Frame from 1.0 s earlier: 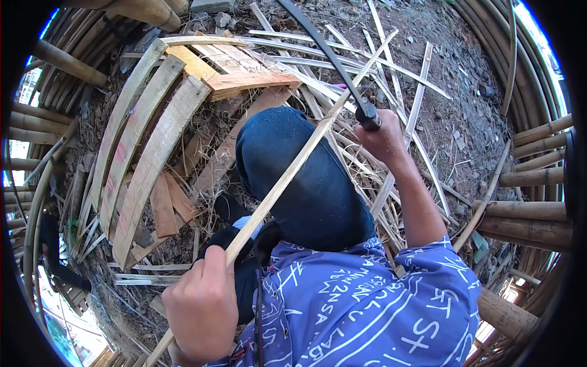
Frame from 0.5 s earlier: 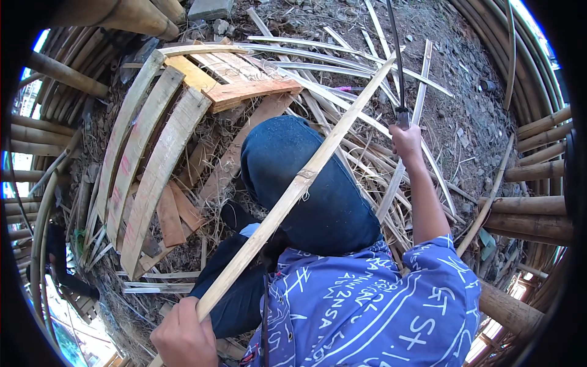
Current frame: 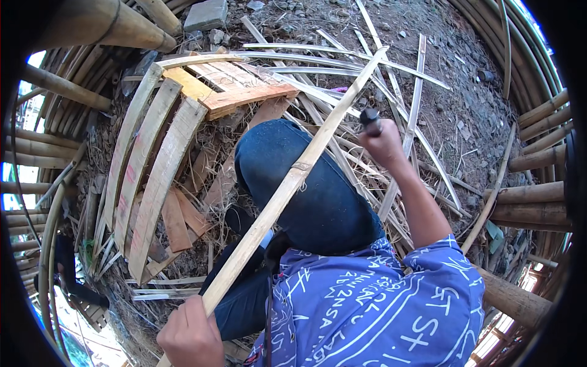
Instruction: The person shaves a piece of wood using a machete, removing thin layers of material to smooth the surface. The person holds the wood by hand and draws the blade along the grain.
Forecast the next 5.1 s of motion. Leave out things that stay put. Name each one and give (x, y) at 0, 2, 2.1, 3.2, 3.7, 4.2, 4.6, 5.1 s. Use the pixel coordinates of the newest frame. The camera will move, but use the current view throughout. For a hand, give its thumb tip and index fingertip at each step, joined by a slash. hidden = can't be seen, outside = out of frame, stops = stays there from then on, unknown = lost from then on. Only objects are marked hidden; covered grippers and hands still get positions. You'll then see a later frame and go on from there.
long flat bamboo strip: (295, 177) (289, 189) (290, 187) (289, 196) (281, 202) (269, 239) (270, 212) (288, 188)
machete: (369, 115) (382, 52) (386, 51) (367, 60) (367, 59) (381, 87) (431, 71) (275, 82)
left hand: (208, 308)/(198, 294) (203, 316)/(197, 320) (202, 314)/(197, 317) (204, 326)/(190, 327) (200, 332)/(185, 339) (184, 340)/(177, 343) (198, 303)/(196, 314) (218, 281)/(216, 297)
right hand: (364, 132)/(367, 137) (380, 105)/(384, 113) (383, 105)/(385, 113) (379, 118)/(385, 123) (382, 109)/(386, 114) (383, 136)/(387, 142) (395, 116)/(395, 121) (356, 172)/(358, 168)

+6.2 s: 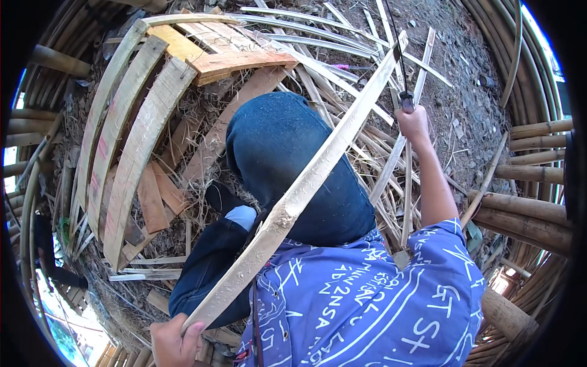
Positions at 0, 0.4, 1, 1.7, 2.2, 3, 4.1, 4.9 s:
long flat bamboo strip: (286, 213) (298, 158) (309, 141) (311, 168) (313, 135) (268, 148) (300, 156) (298, 171)
machete: (400, 55) (411, 59) (268, 69) (402, 47) (472, 33) (454, 52) (454, 59) (367, 8)
left hand: (199, 320)/(194, 330) (223, 273)/(221, 287) (249, 244)/(232, 260) (230, 282)/(218, 284) (240, 260)/(222, 249) (195, 294)/(185, 282) (278, 196)/(273, 205) (274, 225)/(265, 235)
right hand: (398, 110)/(401, 116) (386, 127)/(391, 136) (363, 134)/(364, 129) (397, 84)/(401, 92) (436, 62)/(421, 39) (419, 61)/(403, 60) (385, 95)/(388, 106) (393, 95)/(394, 99)

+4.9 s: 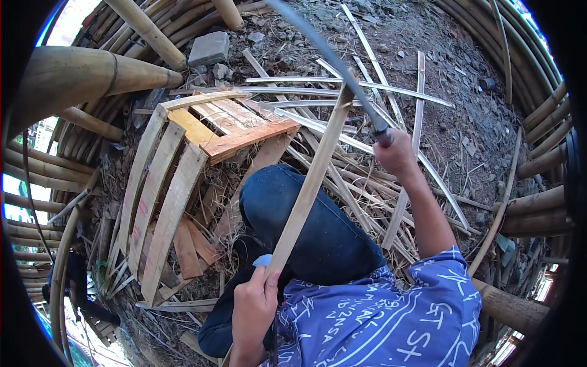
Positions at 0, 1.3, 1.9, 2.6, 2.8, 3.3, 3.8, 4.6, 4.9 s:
long flat bamboo strip: (295, 225) (296, 223) (271, 219) (287, 229) (289, 230) (285, 226) (266, 225) (286, 230) (286, 232)
machete: (339, 66) (400, 33) (408, 76) (254, 109) (254, 113) (309, 74) (372, 92) (243, 131) (283, 93)
left hand: (277, 268)/(272, 277) (261, 279)/(259, 284) (249, 276)/(252, 284) (265, 271)/(260, 282) (267, 272)/(261, 283) (262, 276)/(258, 285) (250, 270)/(255, 279) (281, 246)/(276, 258) (279, 252)/(274, 262)
right hand: (380, 141)/(383, 145) (356, 102)/(361, 110) (380, 127)/(388, 133) (348, 166)/(351, 160) (351, 157)/(354, 154) (368, 131)/(368, 130) (366, 156)/(370, 159) (347, 170)/(350, 166) (360, 147)/(362, 145)

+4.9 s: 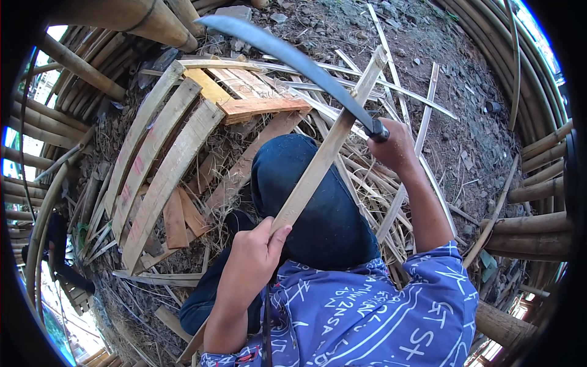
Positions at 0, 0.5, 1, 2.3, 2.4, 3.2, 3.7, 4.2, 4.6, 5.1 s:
long flat bamboo strip: (295, 204) (299, 200) (299, 188) (281, 217) (274, 219) (133, 230) (128, 170) (173, 142) (166, 188) (105, 298)
machete: (307, 69) (385, 86) (391, 82) (409, 79) (419, 79) (437, 40) (323, 31) (314, 109) (334, 93) (342, 114)
left hand: (286, 224)/(278, 235) (272, 240)/(270, 251) (279, 224)/(277, 243) (272, 228)/(270, 244) (268, 225)/(264, 236) (186, 196)/(177, 197) (181, 167)/(157, 160) (146, 149)/(133, 122) (124, 189)/(97, 178) (50, 231)/(58, 224)
right hand: (374, 134)/(375, 132) (390, 140)/(391, 142) (377, 158)/(382, 160) (366, 143)/(369, 146) (371, 142)/(373, 143) (397, 104)/(399, 95) (343, 126)/(344, 112) (335, 202)/(338, 198) (342, 214)/(346, 209) (356, 232)/(343, 209)

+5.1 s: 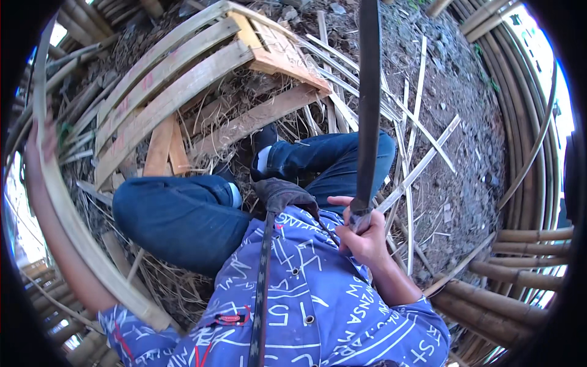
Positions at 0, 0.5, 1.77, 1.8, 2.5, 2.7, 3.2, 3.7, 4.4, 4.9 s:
long flat bamboo strip: (61, 202) (83, 196) (290, 177) (295, 174) (330, 190) (333, 188) (354, 170) (351, 171) (350, 170) (353, 156)
machete: (369, 115) (409, 120) (403, 138) (401, 136) (359, 129) (360, 127) (362, 113) (363, 117) (370, 118) (375, 104)
left hand: (36, 110)/(46, 106) (97, 258)/(103, 263) (244, 212)/(228, 202) (251, 209)/(235, 199) (300, 203)/(297, 192) (312, 201)/(303, 191) (347, 184)/(330, 172) (345, 185)/(326, 175) (345, 183)/(325, 175) (345, 170)/(325, 164)
right hand: (337, 225)/(333, 199) (355, 187)/(364, 186) (366, 203)/(374, 207) (365, 202)/(373, 206) (362, 199)/(363, 191) (363, 201)/(364, 195) (374, 191)/(379, 195) (370, 182)/(376, 184) (369, 180)/(376, 180) (374, 170)/(379, 172)

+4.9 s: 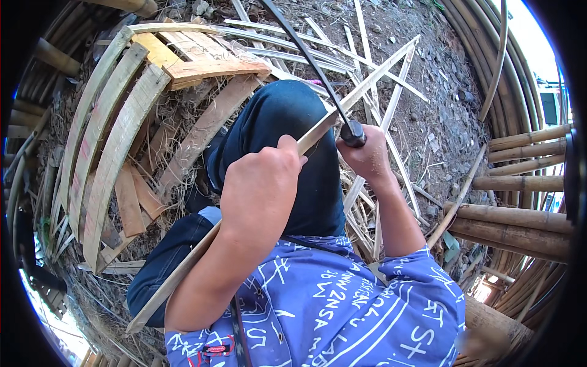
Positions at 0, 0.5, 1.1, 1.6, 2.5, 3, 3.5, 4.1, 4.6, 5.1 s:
long flat bamboo strip: (307, 140) (304, 141) (307, 137) (296, 153) (290, 149) (295, 140) (284, 148) (282, 153) (256, 151) (266, 157)
machete: (315, 66) (298, 66) (372, 53) (419, 53) (379, 62) (360, 85) (302, 56) (388, 46) (387, 55) (330, 46)
left hand: (304, 159)/(279, 162) (303, 160)/(276, 162) (292, 165)/(266, 168) (274, 189)/(246, 194) (273, 186)/(243, 192) (281, 173)/(244, 180) (275, 183)/(240, 192) (250, 214)/(212, 224) (229, 218)/(192, 228) (228, 225)/(195, 237)
right hand: (340, 139)/(346, 137) (337, 133)/(345, 130) (374, 102)/(377, 107) (398, 100)/(398, 111) (374, 90)/(377, 97) (348, 136)/(354, 143) (343, 112)/(348, 116) (378, 75)/(382, 79) (370, 109)/(371, 118) (355, 100)/(360, 104)

